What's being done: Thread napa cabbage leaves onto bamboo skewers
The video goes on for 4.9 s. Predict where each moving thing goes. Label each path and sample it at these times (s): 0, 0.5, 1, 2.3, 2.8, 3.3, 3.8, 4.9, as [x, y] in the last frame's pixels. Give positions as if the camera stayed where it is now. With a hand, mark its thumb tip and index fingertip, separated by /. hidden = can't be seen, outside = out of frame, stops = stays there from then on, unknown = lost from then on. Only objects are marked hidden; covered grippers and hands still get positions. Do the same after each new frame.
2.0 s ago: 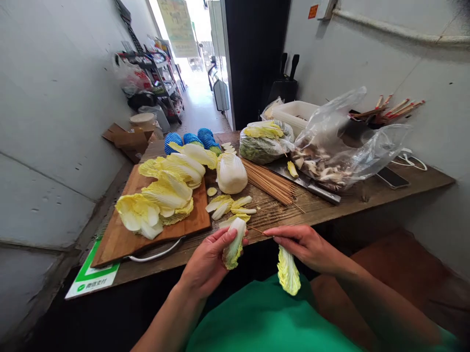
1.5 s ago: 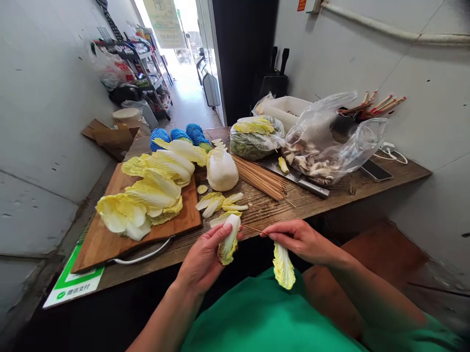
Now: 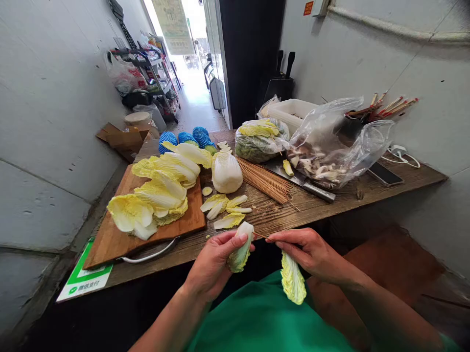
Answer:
bamboo skewer: [264, 240] [264, 239] [264, 240] [353, 296] [359, 302] [354, 300] [272, 257] [274, 261]
yellow-green napa cabbage leaf: [293, 280] [293, 282] [300, 288] [302, 318] [303, 322] [301, 321] [277, 277] [280, 282]
broad napa cabbage leaf: [241, 247] [240, 250] [242, 252] [255, 289] [256, 288] [254, 287] [235, 269] [236, 270]
left hand: [249, 235]/[253, 237] [246, 234]/[253, 236] [249, 235]/[257, 237] [261, 272]/[268, 276] [262, 270]/[269, 272] [263, 267]/[271, 271] [239, 251]/[245, 252] [244, 251]/[252, 256]
right hand: [276, 245]/[265, 244] [277, 247]/[264, 245] [282, 251]/[264, 244] [286, 280]/[266, 268] [284, 278]/[265, 271] [275, 275]/[266, 278] [293, 265]/[288, 272] [292, 270]/[290, 282]

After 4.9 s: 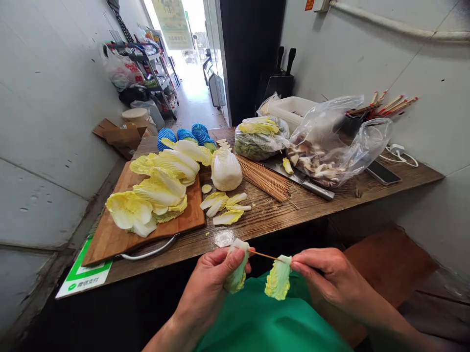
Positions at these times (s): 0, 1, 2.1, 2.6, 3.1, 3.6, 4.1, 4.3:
bamboo skewer: [273, 258] [273, 202] [266, 228] [256, 257] [281, 237] [285, 231] [259, 235] [258, 240]
yellow-green napa cabbage leaf: [279, 279] [263, 210] [253, 226] [258, 268] [276, 247] [278, 244] [252, 253] [251, 259]
broad napa cabbage leaf: [236, 267] [250, 197] [244, 197] [228, 255] [261, 235] [263, 233] [238, 244] [237, 250]
left hand: [244, 248]/[251, 253] [234, 232]/[240, 217] [237, 223]/[254, 223] [241, 250]/[243, 254] [228, 228]/[230, 213] [222, 223]/[225, 220] [218, 196]/[217, 201] [221, 197]/[221, 202]
right hand: [292, 266]/[290, 278] [284, 228]/[276, 234] [266, 232]/[260, 245] [273, 269]/[271, 287] [290, 251]/[288, 264] [294, 243]/[282, 232] [267, 245]/[254, 239] [267, 249]/[253, 245]

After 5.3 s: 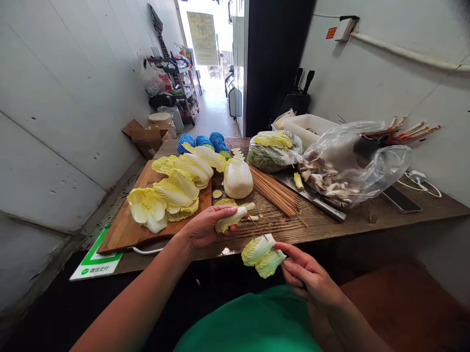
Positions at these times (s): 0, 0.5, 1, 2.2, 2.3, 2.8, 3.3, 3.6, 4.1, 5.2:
bamboo skewer: [274, 247] [273, 253] [275, 256] [276, 257] [276, 258] [278, 263] [274, 235] [260, 237] [257, 247] [265, 249]
yellow-green napa cabbage leaf: [270, 264] [266, 278] [267, 281] [267, 285] [267, 286] [268, 292] [268, 249] [277, 294] [283, 313] [295, 323]
broad napa cabbage leaf: [257, 249] [252, 260] [253, 263] [253, 265] [254, 266] [256, 266] [262, 237] [261, 272] [265, 292] [274, 307]
narrow napa cabbage leaf: [231, 218] [234, 218] [234, 215] [237, 218] [238, 219] [240, 221] [255, 214] [249, 235] [245, 246] [252, 249]
left hand: [237, 211]/[243, 212] [239, 209]/[242, 210] [239, 211]/[239, 208] [245, 216]/[249, 214] [245, 216]/[248, 214] [246, 217]/[249, 217] [255, 215]/[259, 216] [249, 233]/[256, 233] [250, 243]/[253, 244] [257, 246]/[261, 247]
right hand: [285, 262]/[271, 247] [281, 262]/[265, 252] [282, 264]/[266, 254] [284, 266]/[268, 255] [284, 266]/[268, 255] [285, 276]/[268, 263] [280, 246]/[273, 224] [260, 242]/[251, 242] [259, 254]/[247, 254] [264, 253]/[261, 271]

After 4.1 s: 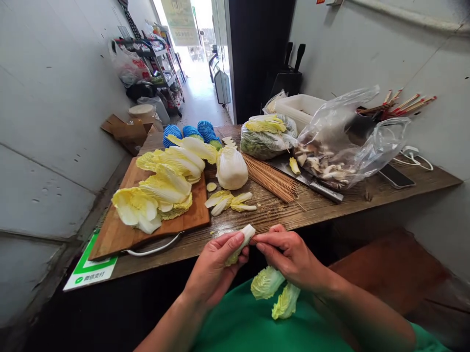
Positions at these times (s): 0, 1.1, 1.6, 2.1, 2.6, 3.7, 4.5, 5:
bamboo skewer: [256, 240] [263, 240] [268, 242] [270, 243] [281, 250] [274, 236] [278, 231] [274, 207]
yellow-green napa cabbage leaf: [286, 302] [299, 311] [348, 322] [334, 327] [278, 274] [276, 252] [276, 254] [273, 226]
broad napa cabbage leaf: [267, 284] [277, 298] [288, 315] [281, 312] [265, 250] [261, 239] [262, 245] [261, 222]
narrow napa cabbage leaf: [241, 242] [248, 244] [251, 244] [253, 246] [232, 230] [242, 232] [254, 230] [253, 209]
left hand: [247, 236]/[251, 237] [255, 238]/[260, 239] [258, 239]/[262, 241] [261, 241]/[265, 247] [236, 219]/[242, 216] [240, 221]/[254, 223] [261, 226]/[265, 219] [257, 213]/[255, 200]
right hand: [258, 246]/[246, 248] [263, 245]/[261, 262] [266, 247]/[256, 258] [264, 246]/[264, 262] [290, 239]/[281, 223] [292, 248]/[287, 262] [289, 240]/[285, 253] [284, 214]/[281, 224]

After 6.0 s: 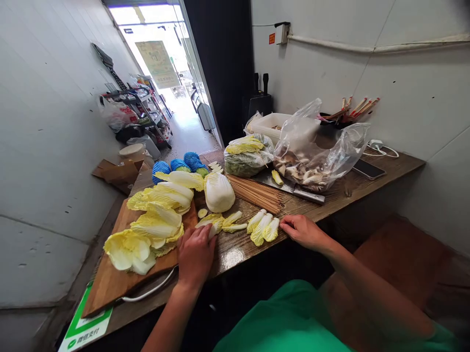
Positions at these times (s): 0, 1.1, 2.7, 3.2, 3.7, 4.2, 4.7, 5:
bamboo skewer: [273, 218] [262, 219] [252, 237] [269, 223] [249, 253] [254, 251] stops
yellow-green napa cabbage leaf: [271, 230] [260, 231] [253, 267] [265, 246] [267, 291] [269, 289] [268, 294] [269, 294]
broad napa cabbage leaf: [261, 229] [250, 231] [246, 249] [260, 231] [245, 278] [250, 281] stops
narrow napa cabbage leaf: [255, 221] [245, 222] [243, 237] [259, 220] [240, 265] [243, 263] stops
small napa cabbage leaves: [211, 224] [202, 224] [189, 225] [189, 234] [214, 236] [216, 241] stops
left hand: [215, 237]/[212, 226] [211, 232]/[204, 226] [202, 226]/[194, 225] [198, 230]/[195, 229] [215, 234]/[214, 233] [216, 238]/[217, 231] [221, 237]/[221, 234] [221, 236]/[222, 232]
right hand: [282, 224]/[281, 231] [271, 228]/[269, 232] [260, 249]/[255, 245] [273, 234]/[267, 228] [255, 252]/[253, 264] [255, 249]/[249, 251] [257, 253]/[256, 263] [258, 252]/[258, 263]

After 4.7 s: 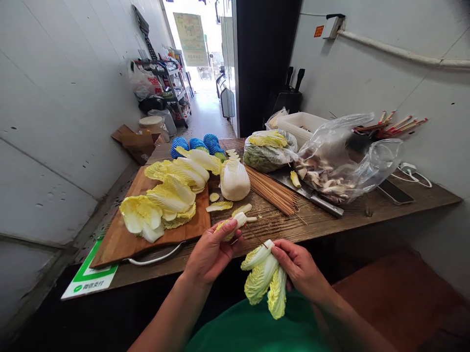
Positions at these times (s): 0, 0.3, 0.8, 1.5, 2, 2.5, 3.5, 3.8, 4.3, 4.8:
yellow-green napa cabbage leaf: [277, 292] [278, 292] [281, 296] [282, 297] [282, 299] [284, 302] [313, 323] [319, 328] [324, 335] [337, 338]
broad napa cabbage leaf: [260, 280] [260, 278] [262, 281] [263, 283] [263, 284] [264, 286] [275, 309] [280, 317] [285, 323] [296, 328]
narrow napa cabbage leaf: [256, 256] [257, 255] [259, 256] [259, 257] [259, 258] [261, 259] [265, 280] [268, 290] [269, 298] [275, 309]
small napa cabbage leaves: [233, 225] [233, 225] [234, 225] [235, 225] [235, 226] [241, 227] [243, 234] [244, 239] [250, 244] [253, 245]
left hand: [237, 223]/[237, 221] [237, 222]/[239, 219] [239, 223]/[239, 220] [239, 223]/[238, 221] [241, 224]/[241, 223] [248, 228]/[247, 226] [249, 233]/[252, 238] [251, 237]/[253, 243] [256, 241]/[259, 250] [259, 242]/[263, 249]
right hand: [272, 249]/[266, 258] [273, 248]/[269, 259] [275, 249]/[270, 261] [275, 249]/[270, 260] [275, 251]/[268, 258] [277, 251]/[272, 262] [268, 253]/[255, 252] [269, 258]/[254, 256] [271, 259]/[257, 256] [275, 262]/[259, 252]

